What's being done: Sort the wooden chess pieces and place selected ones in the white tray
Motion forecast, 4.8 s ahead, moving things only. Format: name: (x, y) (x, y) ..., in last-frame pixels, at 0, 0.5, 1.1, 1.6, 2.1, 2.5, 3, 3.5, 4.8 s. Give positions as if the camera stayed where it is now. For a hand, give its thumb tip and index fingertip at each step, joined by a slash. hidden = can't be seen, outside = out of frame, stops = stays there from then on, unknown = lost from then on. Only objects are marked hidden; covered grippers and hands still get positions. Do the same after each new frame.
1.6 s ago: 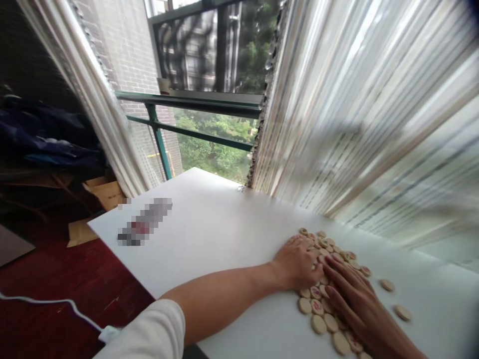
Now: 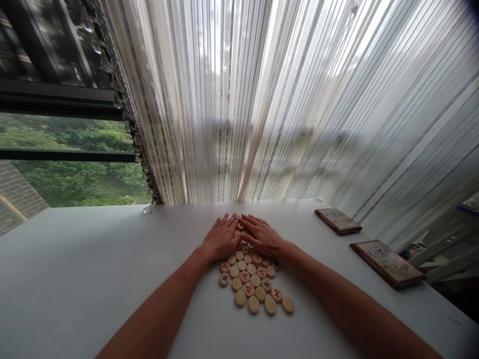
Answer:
pile of round wooden chess pieces: (250, 271) (252, 277) (251, 275) (251, 276) (260, 278) (251, 266) (241, 252) (242, 256) (241, 266)
left hand: (241, 234)/(240, 218) (235, 234)/(235, 220) (244, 241)/(247, 227) (239, 231)/(240, 218) (257, 258)/(247, 228) (266, 330)/(240, 263) (251, 298)/(239, 252) (246, 301)/(228, 248) (239, 235)/(236, 222)
right hand: (240, 236)/(237, 217) (241, 249)/(233, 229) (248, 237)/(242, 225) (245, 229)/(238, 219) (263, 268)/(253, 223) (269, 328)/(264, 259) (248, 297)/(239, 250) (264, 300)/(257, 239) (237, 236)/(232, 222)

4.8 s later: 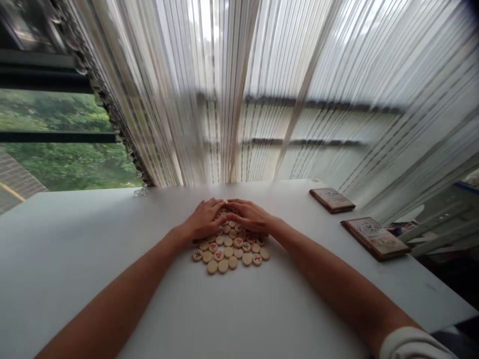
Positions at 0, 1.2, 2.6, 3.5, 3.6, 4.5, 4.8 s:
pile of round wooden chess pieces: (231, 243) (233, 232) (229, 224) (229, 220) (228, 219) (228, 214) (227, 214)
left hand: (228, 215)/(227, 203) (241, 284)/(226, 234) (232, 252)/(222, 216) (232, 248)/(224, 213) unknown
right hand: (226, 216)/(223, 203) (259, 274)/(258, 223) (235, 257)/(233, 214) (237, 250)/(233, 209) (236, 249)/(233, 209) (231, 240)/(231, 205) (232, 240)/(231, 205)

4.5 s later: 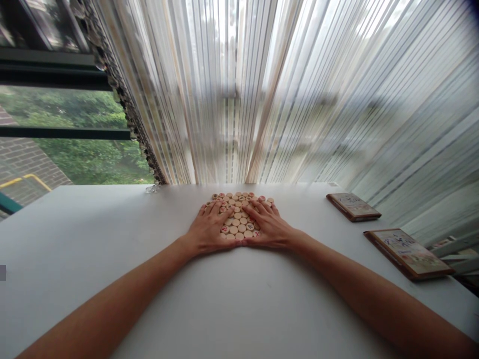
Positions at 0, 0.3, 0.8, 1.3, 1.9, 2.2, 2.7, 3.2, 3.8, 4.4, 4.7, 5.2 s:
printed Chinese chess box lid: (407, 253) (407, 253) (407, 253) (407, 253) (403, 248) (359, 260) (233, 295) (227, 304) (229, 298) (237, 291) (232, 302) (232, 320)
left hand: (242, 243)/(234, 208) (242, 243)/(234, 209) (238, 236)/(233, 205) (238, 173)/(240, 167) (232, 206)/(234, 211) (217, 272)/(223, 279) (191, 254)/(199, 253) (193, 258)/(200, 256) (192, 260)/(200, 257) (193, 262)/(201, 258) (194, 263)/(202, 259) (212, 286)/(216, 255)
right hand: (241, 244)/(243, 206) (242, 243)/(243, 206) (243, 243)/(243, 203) (288, 213)/(288, 199) (386, 246)/(417, 232) (346, 266)/(368, 246) (216, 329)/(245, 264) (241, 353)/(220, 260) (239, 348)/(219, 260) (246, 345)/(226, 260) (248, 352)/(226, 262) outside/(222, 268)

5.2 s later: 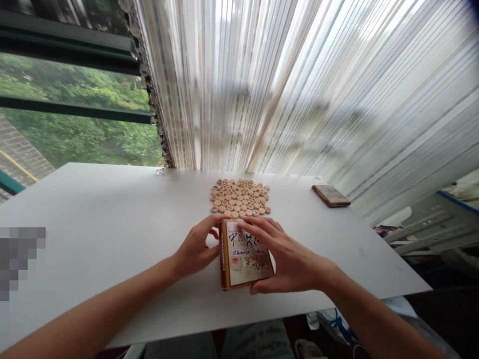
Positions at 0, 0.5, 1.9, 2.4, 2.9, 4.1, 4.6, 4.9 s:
printed Chinese chess box lid: (247, 253) (275, 250) (366, 235) (367, 234) (369, 233) (362, 231) stops
left hand: (227, 241)/(231, 220) (244, 218)/(254, 216) (235, 222)/(232, 221) (231, 224)/(228, 223) (229, 225)/(227, 223) (210, 193)/(213, 195) (213, 196)/(215, 197) (213, 196)/(214, 197)
right hand: (252, 293)/(239, 225) (271, 284)/(268, 227) (379, 243)/(373, 244) unknown

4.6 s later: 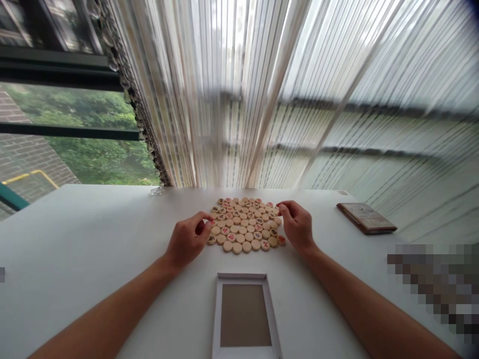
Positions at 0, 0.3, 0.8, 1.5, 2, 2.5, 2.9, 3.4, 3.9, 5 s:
wooden chess piece with red character: hidden hidden hidden hidden hidden hidden (273, 204) (271, 204) (274, 198) (247, 254)
left hand: (209, 223)/(213, 223) (209, 223)/(212, 223) (210, 222)/(212, 223) (210, 223)/(212, 224) (210, 223)/(212, 223) (210, 222)/(212, 222) (209, 222)/(212, 221) (209, 223)/(213, 221) (209, 223)/(213, 222) (250, 255)/(253, 254)
right hand: (281, 205)/(277, 208) (281, 205)/(276, 208) (282, 205)/(277, 208) (281, 205)/(277, 208) (281, 205)/(277, 209) (281, 200)/(283, 197) (273, 202)/(274, 199) (269, 202)/(270, 199) (272, 192)/(272, 190) (248, 255)/(247, 248)

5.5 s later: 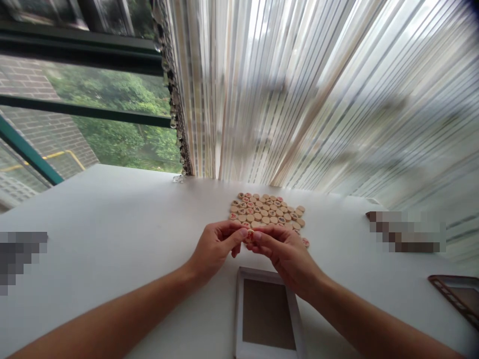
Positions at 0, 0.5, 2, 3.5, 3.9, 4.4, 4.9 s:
wooden chess piece with red character: (249, 235) (252, 245) (251, 242) (253, 244) (252, 242) (253, 241) (258, 251)
left hand: (253, 231)/(252, 236) (251, 244)/(254, 243) (252, 240)/(253, 237) (258, 249)/(258, 245) (254, 242)/(256, 237) (257, 248)/(258, 233) (259, 261)/(265, 250)
right hand: (253, 233)/(251, 233) (257, 240)/(256, 243) (255, 241)/(249, 235) (253, 250)/(254, 245) (256, 241)/(251, 234) (253, 244)/(249, 235) (249, 259)/(259, 254)

